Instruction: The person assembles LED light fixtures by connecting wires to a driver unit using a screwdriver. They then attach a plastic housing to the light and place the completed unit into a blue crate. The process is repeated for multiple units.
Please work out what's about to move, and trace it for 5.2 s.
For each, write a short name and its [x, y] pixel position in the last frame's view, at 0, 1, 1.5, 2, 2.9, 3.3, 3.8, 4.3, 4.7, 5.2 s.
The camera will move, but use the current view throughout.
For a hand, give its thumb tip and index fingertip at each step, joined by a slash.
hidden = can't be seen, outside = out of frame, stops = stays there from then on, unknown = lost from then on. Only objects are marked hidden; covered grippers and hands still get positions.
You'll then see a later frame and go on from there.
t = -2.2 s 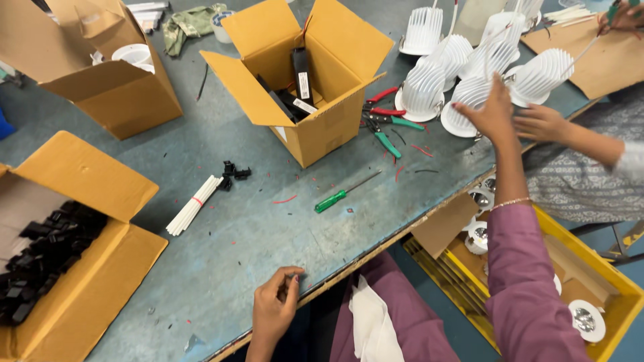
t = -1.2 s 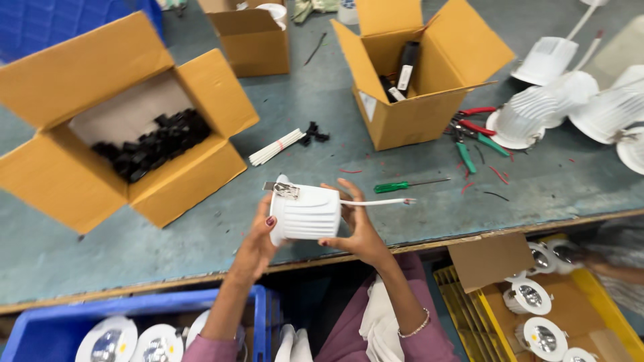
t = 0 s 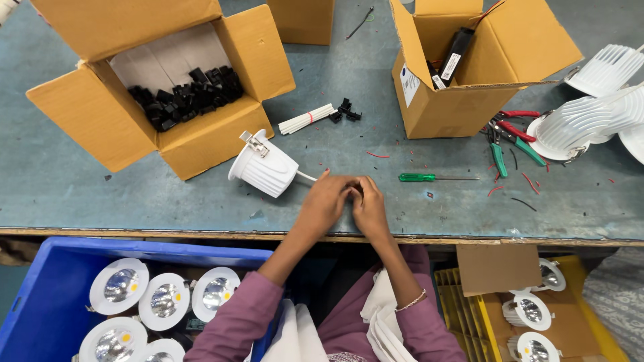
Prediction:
white finned LED downlight: [265, 166] [270, 162] [271, 162] [282, 154] [288, 157] [289, 153] [289, 149] [294, 154] [317, 165] [310, 168]
black rectangular LED driver: [455, 55] [455, 55] [455, 55] [455, 55] [457, 56] [479, 57] [399, 198] [394, 201] stops
green-handled screwdriver: [434, 178] [434, 178] [434, 178] [434, 178] [434, 178] [434, 178] [434, 178] [435, 177] [449, 162] [426, 194]
left hand: [348, 191]/[353, 178] [338, 192]/[337, 191] [333, 187]/[334, 184] [335, 187]/[336, 185] [337, 191]/[337, 190] [335, 190]/[338, 187] [342, 192]/[343, 187] [350, 200]/[350, 196] [365, 208]/[363, 203] [367, 210]/[365, 204]
right hand: [353, 188]/[352, 184] [347, 192]/[344, 183] [347, 187]/[344, 187] [393, 161]/[389, 159] [437, 51]/[442, 45] [477, 85]/[534, 41] [426, 222]/[424, 195] [423, 181]/[420, 164] [445, 160]/[455, 155] [466, 170]/[454, 206]

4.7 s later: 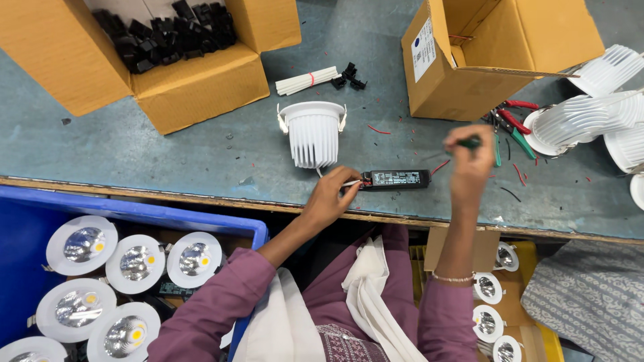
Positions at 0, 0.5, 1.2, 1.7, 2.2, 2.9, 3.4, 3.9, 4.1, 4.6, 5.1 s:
white finned LED downlight: [313, 134] [305, 135] [302, 138] [301, 138] [301, 138] [301, 137] [301, 138] [301, 136] [300, 137] [301, 137] [308, 136]
green-handled screwdriver: [458, 147] [433, 179] [424, 176] [422, 174] [421, 175] [421, 176] [416, 175] [421, 174] [425, 172] [421, 172] [409, 170]
right hand: [449, 143]/[460, 139] [474, 158]/[453, 191] [458, 157]/[445, 192] [453, 156]/[443, 190] [453, 157]/[443, 190] [451, 161]/[445, 194] [441, 160]/[439, 193] [450, 154]/[444, 187] [456, 152]/[449, 185] [449, 153]/[447, 184] [436, 145]/[434, 179]

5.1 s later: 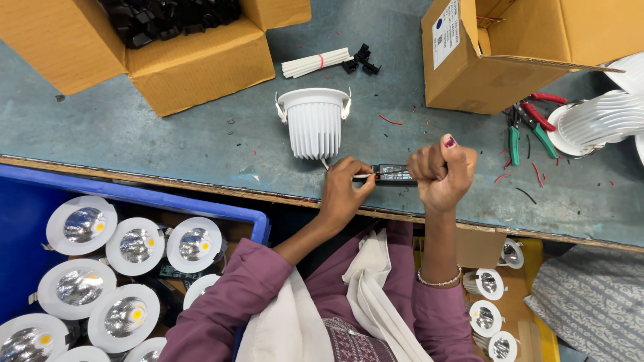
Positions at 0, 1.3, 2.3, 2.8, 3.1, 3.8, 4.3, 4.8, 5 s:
white finned LED downlight: [314, 123] [312, 122] [310, 122] [310, 122] [310, 122] [324, 111] [322, 107] [307, 109] [307, 111]
green-handled screwdriver: [423, 167] [422, 169] [422, 171] [422, 171] [423, 171] [471, 153] [427, 132] [433, 138] [436, 140]
left hand: [373, 178]/[369, 173] [368, 181]/[369, 174] [358, 186]/[359, 174] [365, 176]/[361, 173] [368, 175]/[364, 176] [373, 168]/[369, 165] [359, 172]/[360, 166] stops
right hand: [454, 140]/[448, 177] [448, 144]/[443, 180] [445, 148]/[439, 182] [447, 149]/[440, 183] [445, 150]/[440, 183] [483, 128]/[470, 152] [400, 99]/[411, 96] [353, 62]/[350, 46] [364, 67]/[365, 61]

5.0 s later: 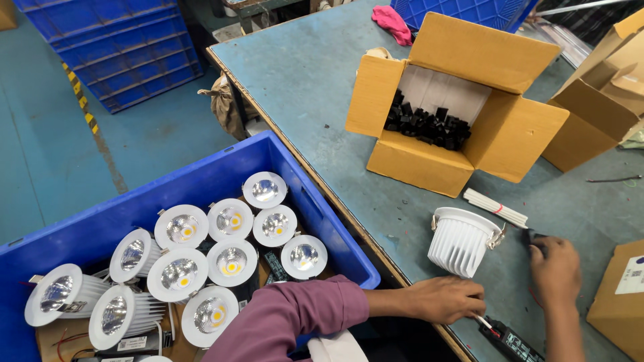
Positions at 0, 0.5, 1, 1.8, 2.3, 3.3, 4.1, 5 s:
black rectangular LED driver: [514, 344] [514, 344] [514, 344] [514, 344] [514, 344] [503, 334] [494, 328] [515, 353]
small black plastic terminal cap: [530, 238] [526, 273] [519, 286] [529, 281] [516, 298] [494, 329] [487, 327] [496, 326]
left hand: [473, 321]/[477, 315] [472, 323]/[474, 317] [474, 323]/[475, 317] [474, 323]/[474, 317] [473, 323]/[476, 316] [476, 323]/[479, 318] [474, 323]/[476, 317] [507, 352]/[505, 328]
right hand: [532, 247]/[536, 243] [528, 278]/[522, 280] [506, 291]/[507, 279] [515, 286]/[521, 268] [518, 309]/[513, 284] [483, 335]/[493, 307] [480, 331]/[485, 307] [498, 344]/[530, 332]

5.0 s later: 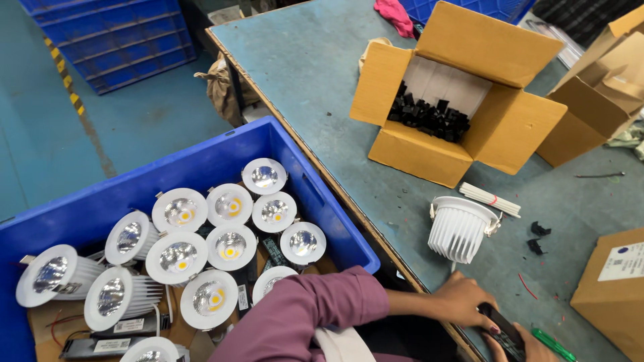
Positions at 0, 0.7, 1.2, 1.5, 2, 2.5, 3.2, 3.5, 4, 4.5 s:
white finned LED downlight: [461, 229] [456, 229] [456, 229] [455, 227] [455, 224] [324, 185] outside [6, 355] [58, 351] outside
black rectangular LED driver: [505, 335] [508, 339] [504, 340] [503, 336] [505, 328] [451, 259] outside [118, 340] [128, 329] [128, 329]
small black plastic terminal cap: [487, 311] [488, 310] [482, 315] [484, 315] [487, 308] [438, 246] hidden hidden hidden hidden
left hand: [495, 336]/[494, 314] [490, 336]/[490, 310] [487, 310]/[491, 263] [473, 236]/[431, 181] [464, 239]/[437, 189] [328, 202]/[282, 137] outside [49, 343]/outside [61, 355]/[69, 336] [149, 333]/[98, 303]
right hand: [486, 329]/[517, 318] [496, 343]/[531, 337] [491, 342]/[530, 336] [491, 339]/[528, 334] [495, 335]/[527, 334] [430, 274]/[451, 258] [244, 316]/[243, 301] [246, 314]/[248, 299] [244, 309]/[246, 294] [237, 314]/[240, 300]

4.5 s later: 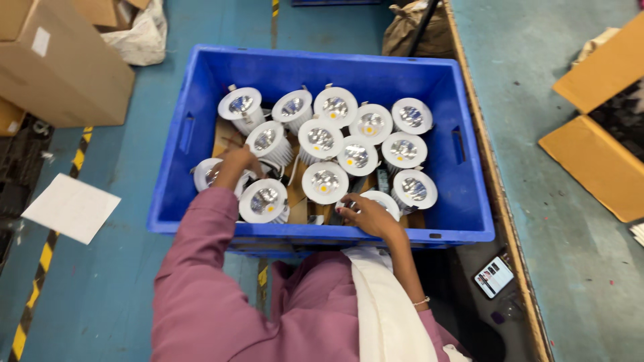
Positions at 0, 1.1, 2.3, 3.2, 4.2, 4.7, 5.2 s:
white finned LED downlight: [216, 177] [220, 204] [239, 177] [239, 177] hidden hidden [235, 192]
left hand: [271, 186]/[250, 147] [260, 205]/[251, 183] [280, 195]/[253, 194] [258, 196]/[258, 188] [256, 164]/[255, 158] [243, 177]/[239, 173] [235, 189]/[229, 186]

